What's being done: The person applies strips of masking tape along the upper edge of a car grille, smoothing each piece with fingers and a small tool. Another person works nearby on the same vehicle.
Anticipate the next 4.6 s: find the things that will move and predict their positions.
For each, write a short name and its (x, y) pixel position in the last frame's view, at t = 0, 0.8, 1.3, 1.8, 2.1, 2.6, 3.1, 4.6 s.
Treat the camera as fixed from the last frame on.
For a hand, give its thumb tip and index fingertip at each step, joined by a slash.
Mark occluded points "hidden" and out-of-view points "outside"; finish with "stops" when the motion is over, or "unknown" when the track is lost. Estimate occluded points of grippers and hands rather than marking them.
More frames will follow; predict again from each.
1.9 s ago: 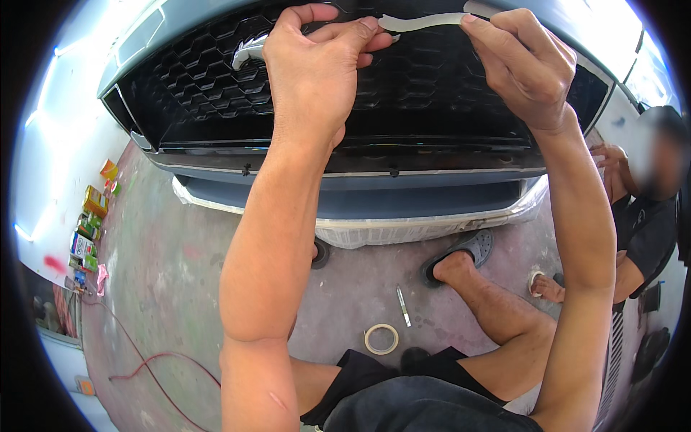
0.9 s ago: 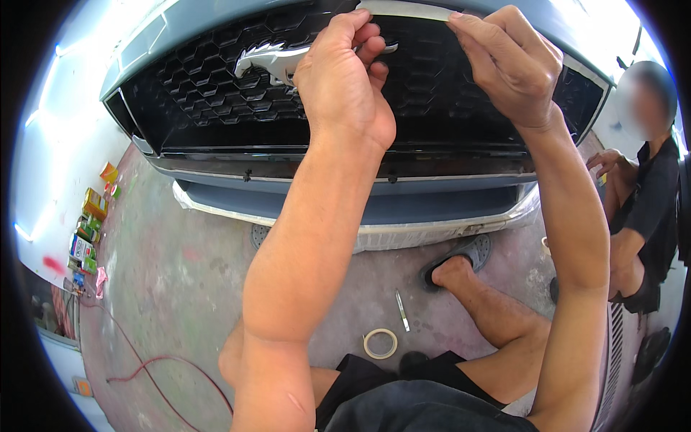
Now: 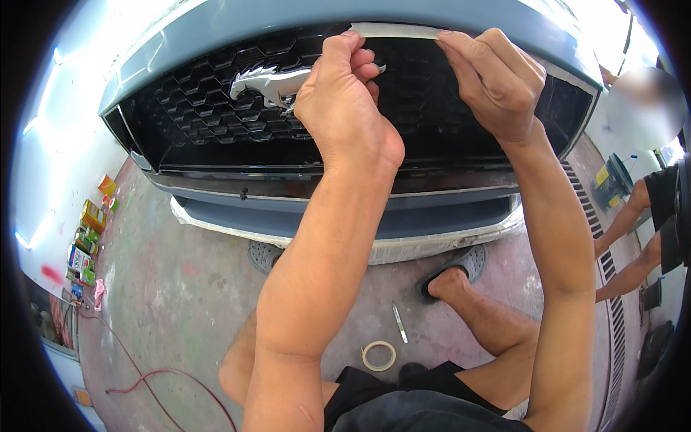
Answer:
strip of masking tape: (396, 30) (406, 29) stops
left hand: (349, 36)/(358, 43) (361, 28)/(372, 36) (363, 29)/(379, 37) (365, 29)/(378, 39) (367, 28)/(381, 40) (368, 30)/(380, 41) (368, 29)/(375, 39) (382, 34)/(366, 39)
right hand: (444, 40)/(447, 41) (451, 40)/(455, 37) (454, 40)/(457, 38) (453, 41)/(457, 41) (454, 40)/(457, 39) (458, 47)/(463, 42) (470, 41)/(458, 50) (454, 40)/(448, 58)

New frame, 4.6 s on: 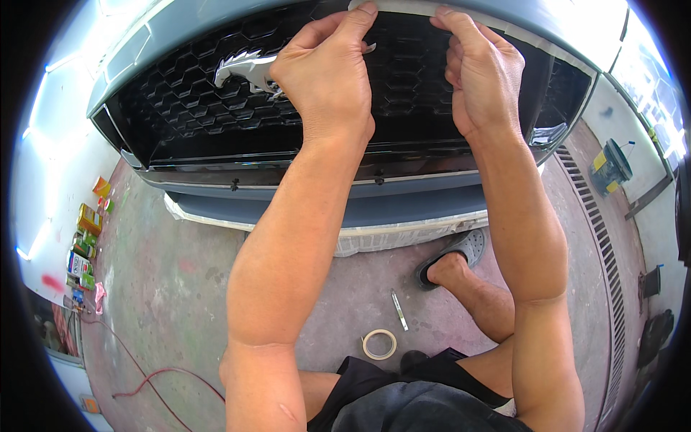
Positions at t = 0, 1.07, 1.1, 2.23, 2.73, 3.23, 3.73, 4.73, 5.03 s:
slim silver utility knife: (399, 310) (399, 310) (399, 310) (399, 310) (392, 291) (439, 22) (426, 5) (465, 11) (478, 14)
left hand: (373, 12)/(356, 18) (368, 8)/(358, 11) (367, 10)/(357, 13) (210, 114)/(210, 103) (263, 123)/(261, 108) (365, 10)/(363, 14) (363, 9)/(369, 8) stops
right hand: (449, 17)/(443, 35) (443, 13)/(436, 21) (445, 15)/(438, 23) (409, 301)/(414, 299) (410, 288)/(411, 285) (480, 49)/(460, 25) (448, 23)/(429, 4) (492, 29)/(476, 13) (503, 33)/(489, 16)

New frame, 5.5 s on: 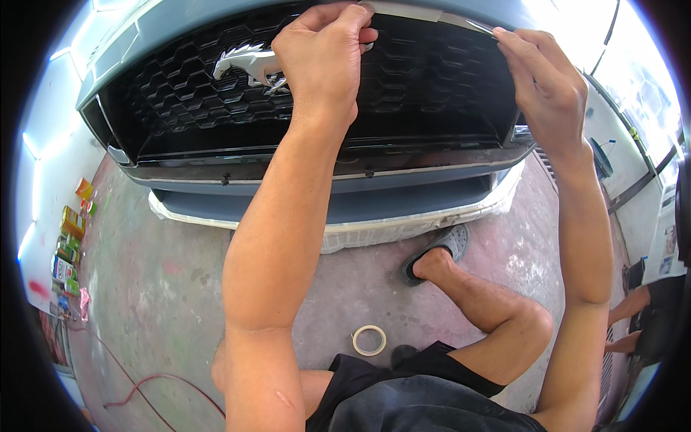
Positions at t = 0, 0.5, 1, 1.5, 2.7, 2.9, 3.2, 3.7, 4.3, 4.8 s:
slim silver utility knife: (486, 30) (474, 25) (471, 24) (474, 25) (450, 17) (451, 15) (447, 18) (430, 9) (494, 37) (497, 60)
left hand: (362, 6)/(362, 10) (361, 5)/(357, 8) (361, 6)/(356, 8) (361, 6)/(356, 8) (373, 10)/(361, 9) (373, 10)/(362, 10) (375, 9)/(364, 10) (374, 9)/(363, 10) (369, 7)/(360, 10) (366, 9)/(354, 7)
right hand: (506, 50)/(499, 35) (496, 46)/(487, 27) (494, 45)/(484, 28) (495, 45)/(484, 27) (486, 35)/(474, 21) (486, 32)/(475, 23) (476, 39)/(464, 24) (470, 29)/(456, 16) (510, 53)/(507, 41) (447, 46)/(442, 42)

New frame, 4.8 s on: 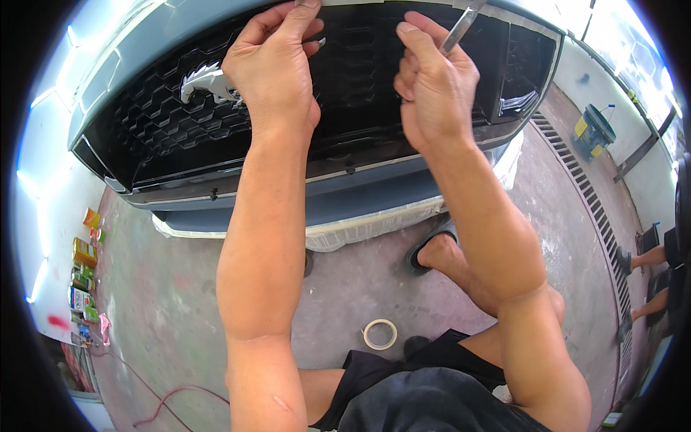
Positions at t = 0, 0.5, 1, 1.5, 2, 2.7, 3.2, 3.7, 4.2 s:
slim silver utility knife: (459, 30) (430, 14) (430, 14) (427, 11) (421, 13) (442, 22) (441, 16) stops
left hand: (311, 5)/(300, 6) (310, 4)/(298, 5) (309, 3)/(298, 6) (307, 3)/(299, 7) (309, 3)/(300, 8) (305, 4)/(300, 8) (313, 30)/(301, 17) (361, 41)/outside (329, 43)/(325, 1)
right hand: (403, 25)/(401, 22) outside/(388, 13) outside/(390, 9) outside/(386, 11) outside/(375, 11) outside/(404, 1) outside/(401, 6) stops

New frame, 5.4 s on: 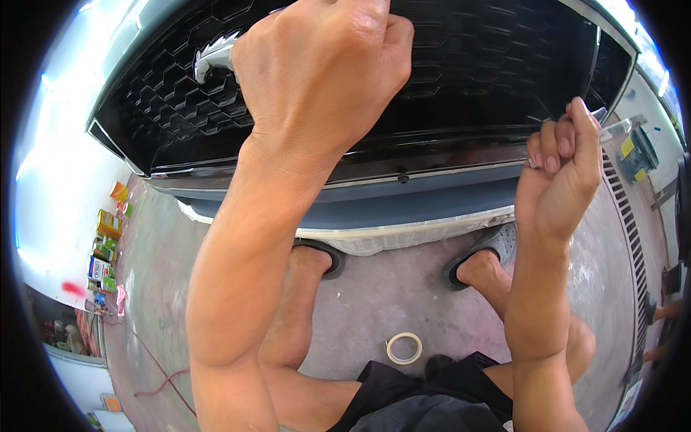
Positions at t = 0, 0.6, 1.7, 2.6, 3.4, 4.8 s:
slim silver utility knife: (607, 133) (618, 181) (623, 200) (619, 207) (617, 210) (612, 207)
left hand: (374, 9)/outside (313, 5)/outside (427, 17)/outside (343, 12)/outside (435, 14)/outside outside
right hand: (582, 104)/(571, 113) (599, 161)/(592, 162) (615, 180)/(608, 183) (616, 187)/(611, 188) (615, 190)/(610, 190) (610, 192)/(605, 195)

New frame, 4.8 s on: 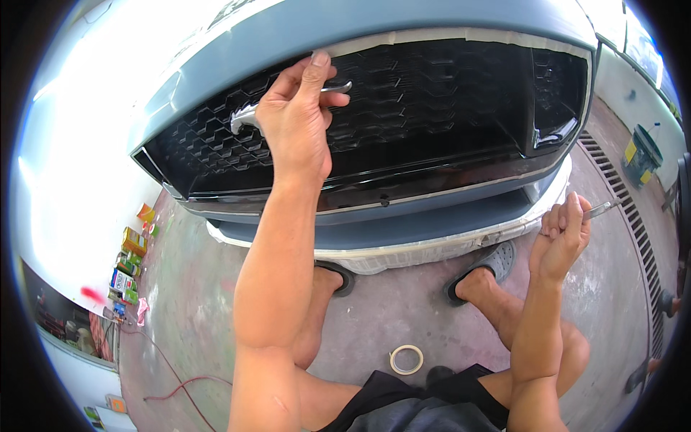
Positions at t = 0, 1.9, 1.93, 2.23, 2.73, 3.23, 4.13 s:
slim silver utility knife: (595, 212) (381, 323) (379, 326) (428, 304) (431, 301) stops
roll of masking tape: (406, 360) (386, 326) stops
dark slipper: (441, 375) (441, 375) (441, 375) (441, 375) (460, 373) (460, 375) (346, 371)
left hand: (323, 57)/(323, 62) outside outside outside outside (292, 424)/(283, 429) (279, 352)/(282, 334)
right hand: (574, 196)/(569, 200) (389, 340)/(392, 333) (386, 338)/(388, 330) (429, 312)/(432, 303) (463, 377)/(470, 365) (437, 394)/(448, 386) (343, 370)/(351, 369)

